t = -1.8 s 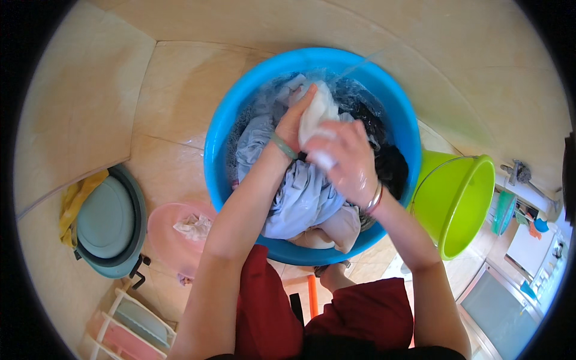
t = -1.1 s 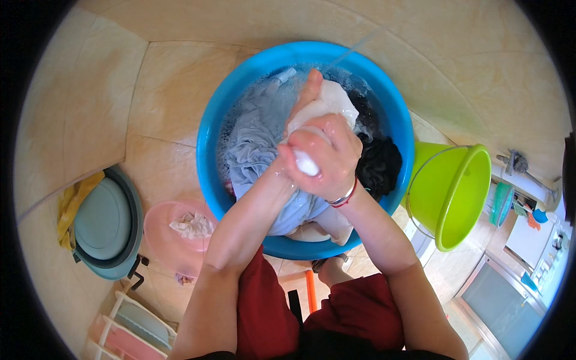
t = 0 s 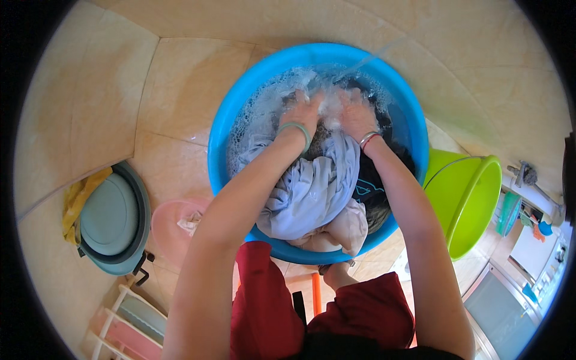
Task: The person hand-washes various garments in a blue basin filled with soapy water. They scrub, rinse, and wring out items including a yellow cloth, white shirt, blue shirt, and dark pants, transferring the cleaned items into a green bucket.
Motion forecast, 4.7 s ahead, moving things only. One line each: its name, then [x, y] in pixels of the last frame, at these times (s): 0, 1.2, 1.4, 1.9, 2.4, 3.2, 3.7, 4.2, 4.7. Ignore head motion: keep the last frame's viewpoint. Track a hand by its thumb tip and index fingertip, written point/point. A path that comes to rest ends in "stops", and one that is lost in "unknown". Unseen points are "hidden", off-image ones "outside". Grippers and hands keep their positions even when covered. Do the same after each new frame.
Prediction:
white garment: [329, 106] [382, 166] [400, 155] [392, 167] [395, 183] [385, 188] [395, 166] [456, 196] [465, 205]
left hand: [314, 116]/[316, 96] [369, 155]/[373, 123] [410, 185]/[412, 150] [433, 217]/[445, 198] [413, 257]/[428, 254] [392, 223]/[403, 221] [371, 140]/[359, 119] [458, 175]/[445, 150] [474, 206]/[474, 171]
right hand: [334, 112]/[334, 89] [430, 184]/[420, 138] [454, 160]/[424, 117] [443, 131]/[399, 95] [437, 156]/[418, 167] [378, 139]/[369, 151] [447, 162]/[412, 142] [476, 199]/[465, 187] [470, 214]/[464, 205]

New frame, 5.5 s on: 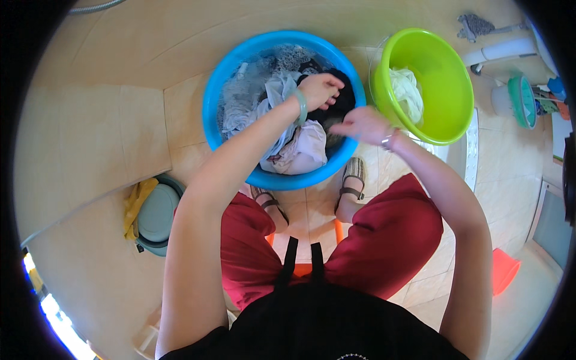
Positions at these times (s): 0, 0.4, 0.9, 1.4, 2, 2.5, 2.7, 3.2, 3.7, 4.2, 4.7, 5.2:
pale pink bra: [301, 149] [293, 153] [241, 63] [268, 71] [277, 80] [264, 77] [253, 78] [258, 74] [266, 72] [273, 75] [251, 73] [260, 82]
left hand: [339, 89]/[342, 86] [295, 105]/[302, 102] [244, 66]/[278, 70] [252, 78]/[243, 69] [275, 85]/[270, 79] [259, 72]/[263, 73] [246, 70]/[262, 65] [253, 67]/[265, 71] [253, 71]/[255, 71] [265, 71]/[268, 71] [241, 62]/[260, 61] [251, 71]/[258, 71]
right hand: [337, 130]/[347, 126] [306, 139]/[311, 142] [278, 41]/[264, 33] [291, 67]/[292, 49] [284, 82]/[292, 75] [270, 70]/[275, 69] [242, 103]/[250, 95] [244, 86]/[247, 85] [277, 61]/[288, 58] [281, 71]/[287, 72] [235, 107]/[240, 95] [256, 69]/[261, 70]

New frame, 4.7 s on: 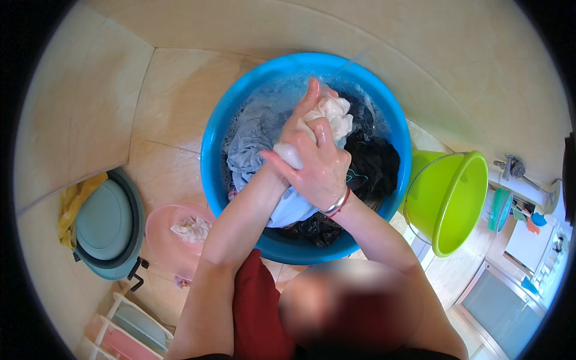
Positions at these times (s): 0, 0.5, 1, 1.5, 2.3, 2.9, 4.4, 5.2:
pale pink bra: [328, 121] [316, 127] [313, 101] [334, 107] [365, 147] [373, 150] [426, 166] [453, 174]
left hand: [307, 83]/[333, 97] [304, 97]/[311, 101] [305, 109]/[294, 91] [306, 91]/[296, 91] [334, 123]/[361, 128] [382, 122]/[379, 135] [441, 134]/[444, 138] [334, 185]/[351, 136]
right hand: [276, 155]/[293, 142] [319, 105]/[323, 109] [315, 111]/[330, 100] [329, 121]/[336, 110] [373, 143]/[387, 119] [401, 137]/[381, 140] [452, 167]/[440, 150] [408, 189]/[406, 162]

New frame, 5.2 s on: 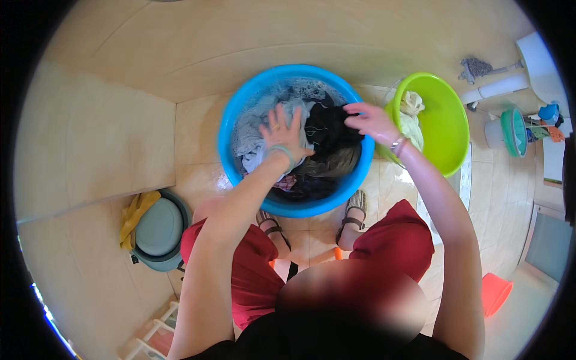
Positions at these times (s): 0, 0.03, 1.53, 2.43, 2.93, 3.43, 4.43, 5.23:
light blue shirt: [265, 135] [267, 135] [261, 126] [279, 126] [259, 121] [254, 102] [282, 118] [271, 105]
left hand: [308, 145]/[300, 108] [296, 151]/[286, 113] [287, 138]/[284, 116] [312, 120]/[312, 113] [292, 117]/[288, 108] [260, 103]/[276, 97] [298, 118]/[291, 121] [285, 101]/[296, 97]
right hand: [351, 122]/[348, 107] [336, 129]/[334, 111] [296, 126]/[297, 99] [321, 123]/[324, 114] [301, 104]/[307, 99] [263, 161]/[255, 155] [302, 113]/[315, 103] [288, 148]/[289, 139]

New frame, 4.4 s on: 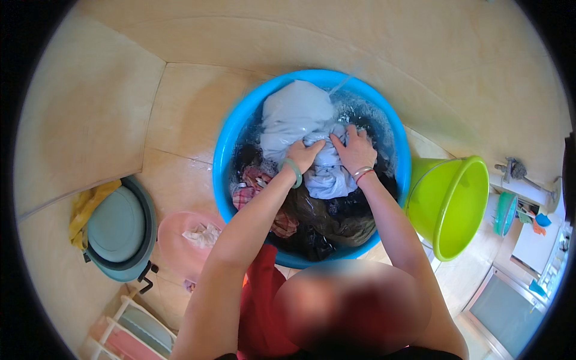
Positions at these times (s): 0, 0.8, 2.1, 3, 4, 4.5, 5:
light blue shirt: [308, 135] [317, 129] [335, 179] [332, 174] [344, 167] [336, 176] [336, 175]
left hand: [325, 140]/[310, 135] [328, 124]/[338, 118] [309, 139]/[305, 109] [295, 112]/[295, 109] [321, 146]/[307, 123] [297, 137]/[298, 118] [302, 109]/[303, 115]
right hand: [333, 137]/[349, 128] [317, 195]/[324, 187] [314, 146]/[328, 116] [314, 147]/[321, 135] [378, 133]/[384, 137] [324, 146]/[326, 121] [327, 151]/[331, 130]

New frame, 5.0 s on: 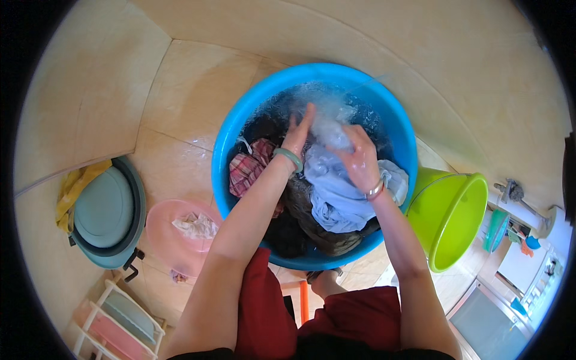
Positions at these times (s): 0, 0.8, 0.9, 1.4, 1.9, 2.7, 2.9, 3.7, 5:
light blue shirt: [337, 175] [336, 171] [336, 172] [347, 170] [332, 170] [344, 159] [346, 165] [361, 188] [502, 318]
left hand: [309, 102]/[306, 109] [321, 145]/[331, 138] [324, 142]/[333, 136] [320, 127]/[308, 119] [299, 127]/[293, 132] [340, 146]/[336, 134] [324, 149]/[329, 150] [365, 190]/[382, 148] [370, 229]/[357, 121]
right hand: [332, 149]/[338, 128] [310, 152]/[320, 152] [318, 142]/[327, 143] [365, 119]/[375, 112] [327, 120]/[333, 118] [293, 193]/[303, 180] [307, 170]/[318, 168] [395, 184]/[399, 177] unknown

